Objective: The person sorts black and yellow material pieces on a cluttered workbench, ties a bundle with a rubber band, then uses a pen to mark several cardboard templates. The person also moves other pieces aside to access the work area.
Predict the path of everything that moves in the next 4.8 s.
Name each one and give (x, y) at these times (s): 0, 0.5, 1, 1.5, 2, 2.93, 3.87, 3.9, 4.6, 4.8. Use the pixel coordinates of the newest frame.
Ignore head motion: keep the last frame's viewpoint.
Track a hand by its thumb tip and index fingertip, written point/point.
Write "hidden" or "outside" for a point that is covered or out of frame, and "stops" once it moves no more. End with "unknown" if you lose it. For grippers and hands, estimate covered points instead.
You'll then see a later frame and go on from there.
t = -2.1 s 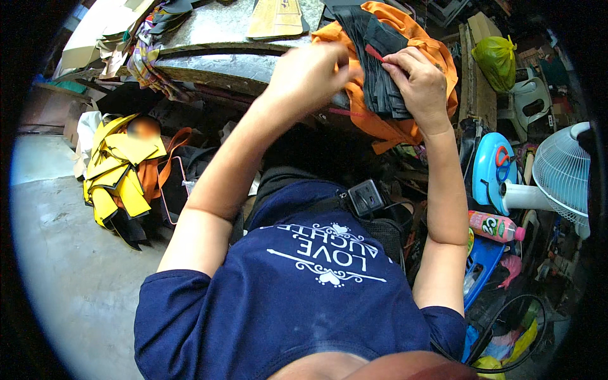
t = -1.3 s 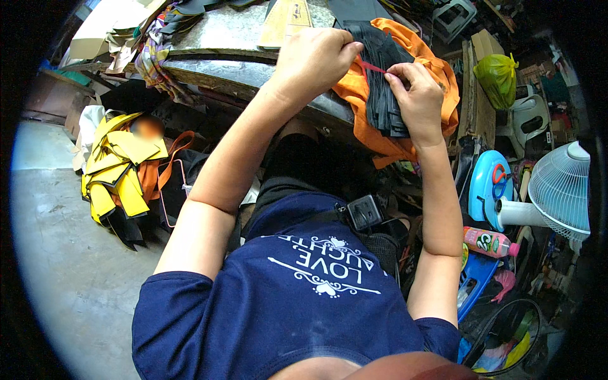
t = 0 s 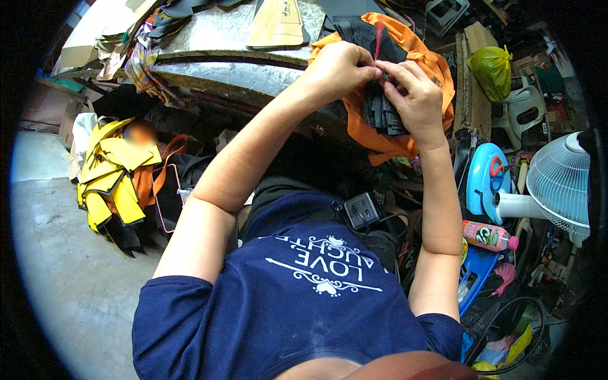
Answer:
pink tie band: (378, 49) (377, 64) (380, 73) (380, 81) (380, 80) (382, 71) hidden hidden (382, 77) (377, 78)
left hand: (378, 74)/(370, 70) (378, 67)/(378, 58) (380, 71)/(377, 74) (361, 70)/(355, 64) (362, 70)/(349, 66) (380, 73)/(378, 70) (376, 72)/(369, 65) (377, 73)/(369, 66) (359, 63)/(350, 54) (348, 68)/(346, 34)
right hand: (384, 81)/(380, 65) (384, 75)/(384, 71) (380, 79)/(387, 73) (398, 83)/(398, 85) (386, 91)/(400, 87) (391, 60)/(381, 66) (381, 69)/(380, 66) (381, 69)/(381, 66) (398, 82)/(404, 81) (374, 94)/(409, 61)

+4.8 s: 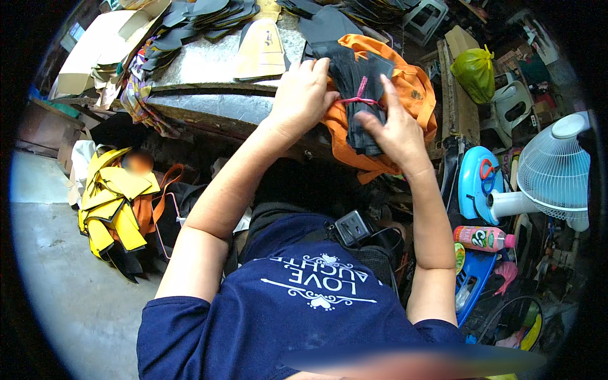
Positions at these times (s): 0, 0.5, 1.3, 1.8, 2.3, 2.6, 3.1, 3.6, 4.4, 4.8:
bundle of black strips: (360, 98) (439, 104) hidden hidden hidden hidden hidden hidden hidden hidden
pink tie band: (358, 99) (438, 113) hidden hidden hidden hidden hidden hidden hidden hidden
orange cloth bag: (394, 100) (375, 110) (443, 104) (459, 126) (445, 161) (398, 185) (408, 154) hidden hidden hidden
stack of black sole cutouts: (328, 26) (328, 26) (328, 26) (328, 26) (328, 26) (328, 26) (328, 26) (328, 26) (334, 38) (337, 40)
left hand: (330, 92)/(326, 58) (335, 70)/(339, 53) (456, 186)/(482, 173) (459, 221)/(481, 232) (403, 240)/(438, 209) (378, 238)/(397, 226) (404, 211)/(399, 194) (393, 192)/(412, 175) (318, 104)/(317, 74) (324, 107)/(321, 80)
right hand: (355, 115)/(387, 78) (428, 137)/(457, 103) (402, 159)/(413, 136) (419, 163)/(433, 141) (426, 180)/(429, 166) (387, 180)/(389, 171) (390, 145)/(391, 137) (387, 149)/(391, 139) (343, 47)/(369, 35) (340, 45)/(362, 34)

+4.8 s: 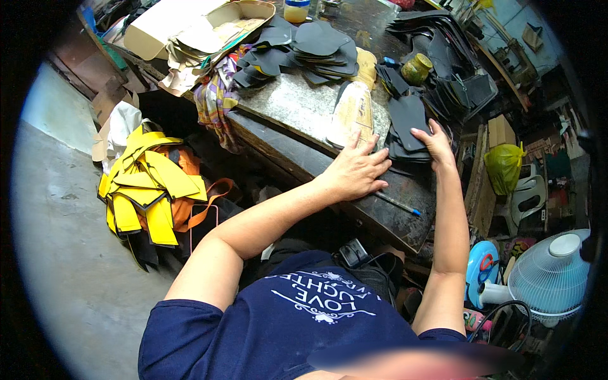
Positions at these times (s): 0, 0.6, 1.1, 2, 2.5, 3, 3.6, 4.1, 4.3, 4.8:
stack of black sole cutouts: (409, 123) (437, 130) (407, 144) (409, 47) (369, 35) (356, 47) (357, 53) (356, 52) (357, 53) (362, 57)
pile of black and yellow cutouts: (323, 49) (323, 49) (323, 49) (322, 43) (319, 40) (314, 39) (318, 42) stops
left hand: (385, 187)/(389, 161) (382, 192)/(388, 165) (384, 194)/(388, 167) (338, 69)/(336, 50) (336, 55)/(324, 41) (343, 59)/(331, 47) (328, 57)/(322, 48) (325, 53)/(321, 52) (339, 56)/(336, 53) (314, 45)/(304, 35)
right hand: (411, 130)/(428, 121) (445, 132)/(446, 127) (414, 155)/(416, 149) (416, 45)/(425, 51) (379, 30)/(375, 35) (358, 36)/(360, 48) (354, 54)/(365, 51) (349, 53)/(366, 48) (357, 46)/(360, 51) (362, 59)/(374, 51)

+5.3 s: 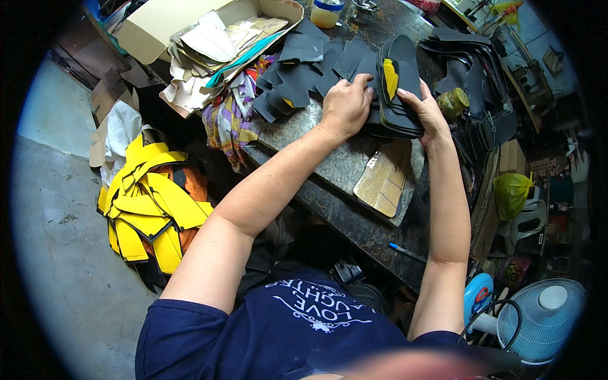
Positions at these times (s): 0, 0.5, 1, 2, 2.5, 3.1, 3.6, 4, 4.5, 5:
stack of black sole cutouts: (401, 85) (404, 93) (407, 97) (416, 119) (416, 113) (416, 118) (420, 115) (421, 124) (435, 138) (449, 139)
pile of black and yellow cutouts: (363, 81) (370, 86) (370, 89) (385, 101) (386, 98) (391, 105) (396, 103) (394, 97) (399, 110) (400, 95)
left hand: (371, 89)/(368, 78) (375, 103)/(373, 86) (366, 91)/(352, 66) (391, 126)/(385, 98) (387, 112)/(385, 77) (402, 117)/(392, 78) (409, 120)/(389, 79) (395, 101)/(371, 83) (397, 100)/(380, 98) (400, 98)/(389, 84)
right hand: (398, 91)/(407, 77) (403, 97)/(411, 85) (408, 100)/(416, 86) (414, 110)/(418, 99) (412, 105)/(412, 99) (416, 114)/(418, 103) (418, 113)/(422, 97) (422, 122)/(423, 107) (435, 136)/(438, 118) (453, 137)/(460, 126)

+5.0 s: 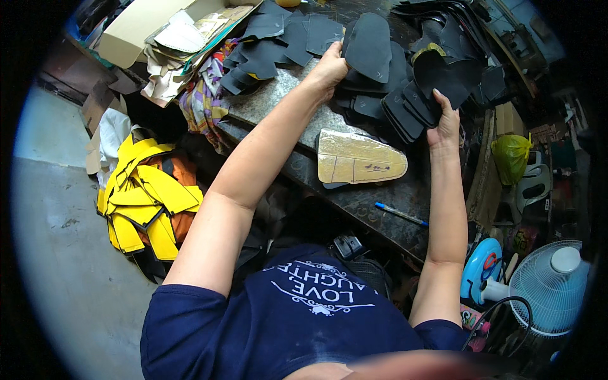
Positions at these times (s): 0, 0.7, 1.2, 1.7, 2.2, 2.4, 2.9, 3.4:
stack of black sole cutouts: (429, 93) (453, 91) (391, 73) (442, 109) (451, 136) (451, 129) (459, 130) (464, 127)
left hand: (368, 56)/(357, 46) (365, 57)/(354, 38) (367, 33)/(375, 40) (455, 73)/(435, 48) (459, 90)/(457, 97) (454, 80)/(461, 97) (453, 146)/(447, 89) (454, 141)/(454, 88)
right hand: (432, 90)/(439, 80) (466, 82)/(463, 74) (396, 60)/(409, 47) (452, 87)/(462, 67) (442, 142)/(493, 128) (436, 139)/(482, 117) (439, 142)/(479, 127) (443, 141)/(473, 130)

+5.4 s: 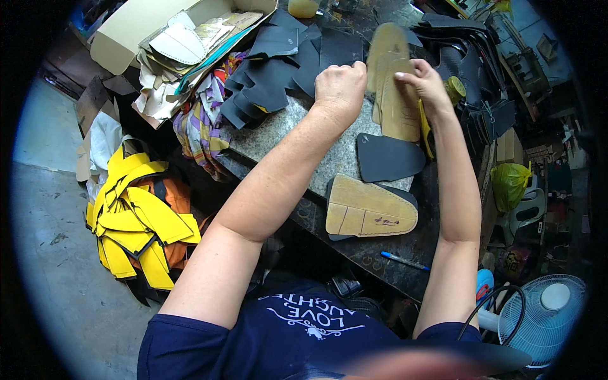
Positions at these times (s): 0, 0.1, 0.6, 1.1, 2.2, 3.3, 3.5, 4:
stack of tan cardboard templates: (393, 84) (404, 76) (426, 54) (455, 52) (456, 74) (402, 39) stops
left hand: (353, 86)/(352, 77) (352, 84)/(354, 81) (366, 61)/(358, 26) (382, 93)/(386, 76) (379, 105)/(384, 99) (371, 104)/(375, 96) (377, 96)/(379, 90) (374, 12)/(353, 8)
right hand: (394, 74)/(400, 62) (417, 67)/(418, 58) (439, 60)/(441, 44) (466, 60)/(472, 53) (466, 79)/(470, 71) (460, 148)/(452, 142) (437, 171)/(436, 162) (437, 173)/(439, 160)

